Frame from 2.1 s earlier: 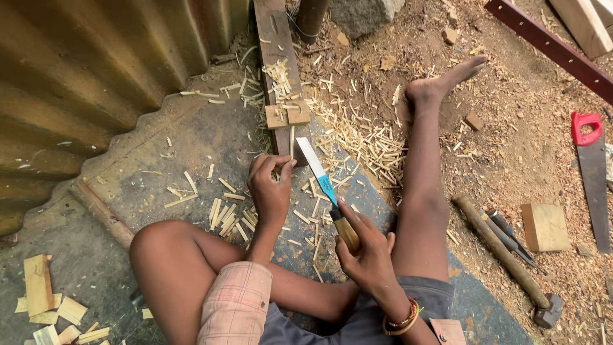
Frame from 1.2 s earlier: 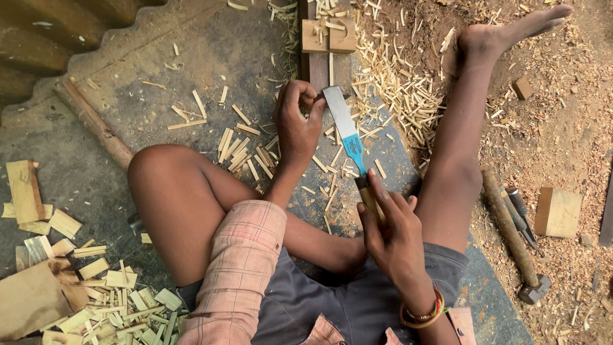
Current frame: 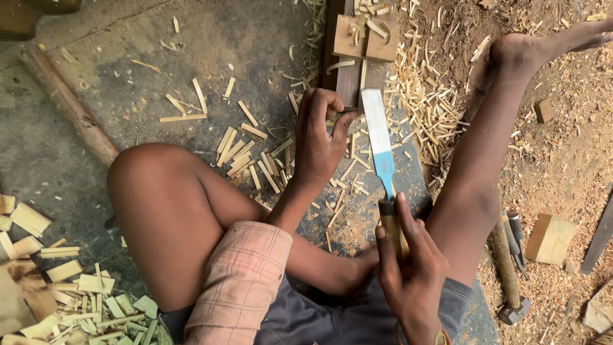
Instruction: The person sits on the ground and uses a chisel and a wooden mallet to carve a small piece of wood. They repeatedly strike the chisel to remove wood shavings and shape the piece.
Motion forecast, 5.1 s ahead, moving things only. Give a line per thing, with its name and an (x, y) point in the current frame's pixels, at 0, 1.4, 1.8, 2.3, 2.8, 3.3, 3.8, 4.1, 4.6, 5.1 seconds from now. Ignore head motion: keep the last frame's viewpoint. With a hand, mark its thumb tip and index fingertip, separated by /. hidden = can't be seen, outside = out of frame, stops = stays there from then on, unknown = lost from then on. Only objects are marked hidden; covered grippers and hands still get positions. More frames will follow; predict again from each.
chisel with blue neck and wooden handle: (385, 172) (416, 196) (401, 191) (392, 193) (378, 189) (386, 159) (368, 172) (368, 173) (375, 198) (390, 186)
thin pale wooden stick: (363, 77) (370, 95) (371, 92) (381, 92) (381, 92) (381, 92) (367, 93) (361, 97) (341, 87) (376, 94)
left hand: (353, 109)/(337, 104) (352, 121)/(361, 112) (351, 118)/(365, 110) (357, 121)/(366, 82) (350, 119)/(356, 86) (323, 103)/(319, 74) (322, 90)/(328, 75) (320, 95)/(323, 86) (311, 84)/(313, 78) (354, 121)/(350, 117)
right hand: (382, 223)/(403, 189) (402, 244)/(431, 212) (396, 242)/(422, 211) (393, 248)/(413, 215) (378, 239)/(397, 212) (377, 213)/(404, 177) (368, 228)/(385, 194) (368, 229)/(384, 195) (383, 249)/(395, 211) (388, 243)/(410, 206)

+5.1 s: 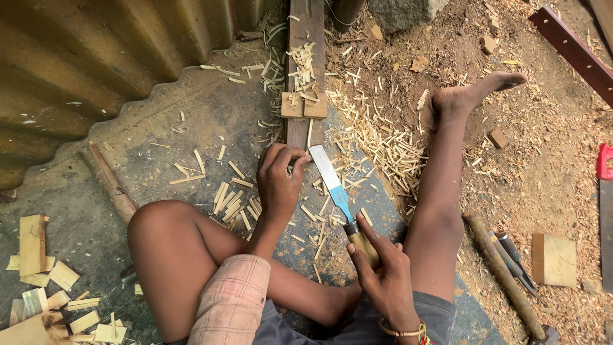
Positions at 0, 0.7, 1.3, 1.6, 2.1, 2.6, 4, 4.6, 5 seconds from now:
chisel with blue neck and wooden handle: (341, 201) (338, 198) (332, 195) (329, 181) (324, 175) (352, 193) (331, 200) (328, 185) (327, 183)
left hand: (305, 158)/(300, 155) (311, 157)/(296, 144) (310, 155)/(291, 140) (310, 154)/(292, 142) (308, 158)/(291, 144) (309, 156)/(305, 147) (304, 154)/(299, 155) stops
right hand: (349, 249)/(360, 214) (344, 242)/(355, 211) (337, 242)/(350, 211) (336, 230)/(348, 200) (328, 212)/(338, 187) (353, 236)/(366, 206) (341, 241)/(349, 210) (336, 229)/(345, 201) (337, 220)/(344, 193)

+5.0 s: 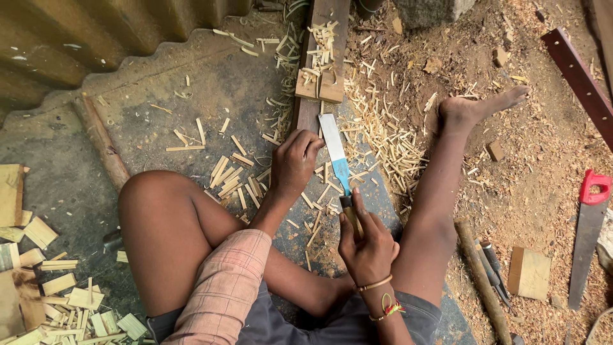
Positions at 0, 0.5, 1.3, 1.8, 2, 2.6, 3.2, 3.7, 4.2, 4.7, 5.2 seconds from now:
chisel with blue neck and wooden handle: (342, 173) (340, 165) (349, 189) (346, 170) (341, 163) (347, 180) (349, 183) (343, 187) (341, 160) (372, 203) (402, 205)
thin pale wooden stick: (322, 115) (322, 122) (323, 118) (325, 117) (323, 124) (318, 119) (323, 116) (320, 114) (319, 123) (327, 115) (372, 172)
left hand: (319, 140)/(314, 142) (323, 142)/(318, 140) (318, 145)/(315, 139) (323, 140)/(320, 143) (321, 137)/(321, 138) (317, 137)/(320, 144) (317, 141)/(316, 143) (315, 140)/(322, 140) (317, 139)/(321, 142) (323, 141)/(325, 141) (355, 187)/(356, 192)
right hand: (347, 212)/(359, 185) (340, 204)/(355, 176) (354, 232)/(364, 201) (348, 214)/(361, 185) (343, 202)/(356, 173) (350, 225)/(364, 197) (354, 227)/(365, 197) (349, 237)/(362, 206) (345, 208)/(358, 179) (372, 250)/(388, 223) (400, 237)/(406, 216)

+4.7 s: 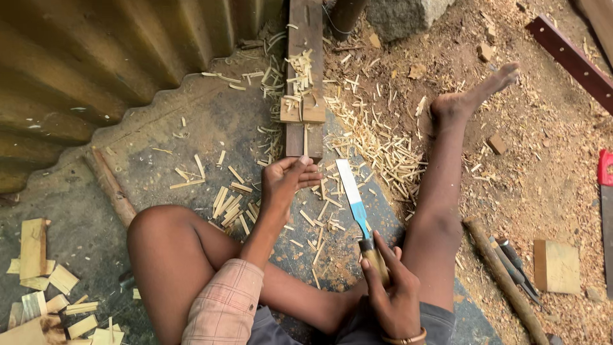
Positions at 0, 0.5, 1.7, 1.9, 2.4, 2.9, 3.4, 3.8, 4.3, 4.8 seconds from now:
chisel with blue neck and wooden handle: (360, 217) (394, 215) (456, 217) (459, 206) (455, 213) (446, 209) (441, 188) (439, 189) (455, 209) (440, 207)
thin pale wooden stick: (306, 141) (349, 187) hidden hidden hidden hidden hidden hidden hidden hidden
left hand: (307, 164)/(311, 165) (342, 203)/(346, 208) (257, 202)/(254, 197) (237, 206)/(233, 198) (219, 191)/(220, 180) (238, 202)/(231, 190) (475, 100)/(492, 102) (490, 88)/(529, 98) (315, 172)/(314, 161) (300, 187)/(303, 177)
right hand: (367, 263)/(378, 234) (396, 247)/(401, 224) (437, 239)/(432, 235) (441, 237)/(433, 237) (438, 240)/(431, 239) (432, 241)/(432, 234) (426, 226)/(431, 214) (429, 226)/(431, 211) (446, 245)/(449, 233) (432, 243)/(437, 227)

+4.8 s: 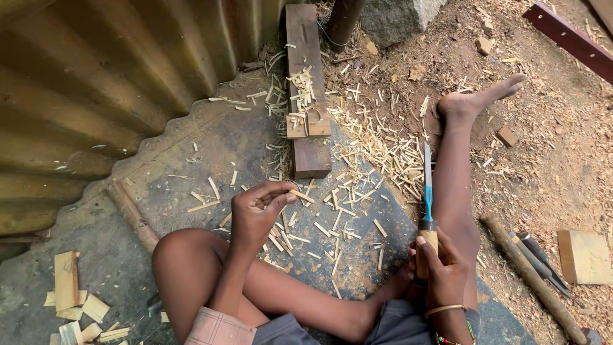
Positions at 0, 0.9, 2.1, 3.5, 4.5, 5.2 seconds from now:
chisel with blue neck and wooden handle: (428, 205) (424, 200) (425, 202) (416, 202) (360, 221) (333, 217)
thin pale wooden stick: (302, 196) (300, 206) (315, 196) (305, 152) stops
left hand: (289, 196)/(290, 186) (291, 194)/(290, 184) (310, 201)/(310, 191) (305, 172)/(300, 164) (300, 173)/(298, 161) (307, 173)/(279, 145)
right hand: (422, 241)/(428, 225) (418, 238)/(422, 223) (419, 238)/(424, 222) (411, 239)/(418, 223) (367, 264)/(376, 235) (346, 268)/(347, 232)

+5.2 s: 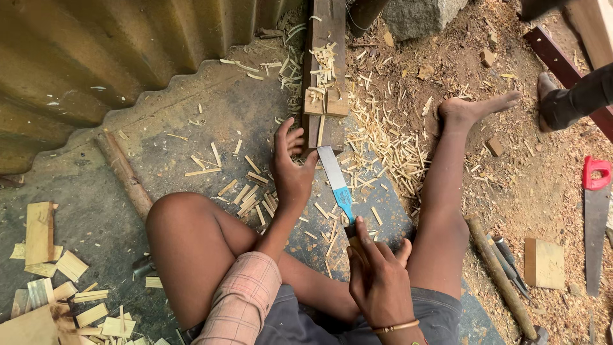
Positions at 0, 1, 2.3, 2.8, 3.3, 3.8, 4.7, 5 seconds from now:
chisel with blue neck and wooden handle: (344, 202) (339, 180) (343, 193) (335, 168) (361, 195) (347, 197) stops
left hand: (315, 152)/(292, 118) (322, 150)/(292, 114) (319, 152)/(300, 119) (318, 150)/(297, 119) (319, 153)/(299, 121) (321, 156)/(302, 121) stops
right hand: (352, 254)/(359, 218) (345, 220)/(356, 191) (347, 241)/(353, 210) (341, 218)/(352, 190) (360, 255)/(381, 216) (351, 249)/(360, 218) (356, 252)/(359, 214) (356, 252)/(361, 211)

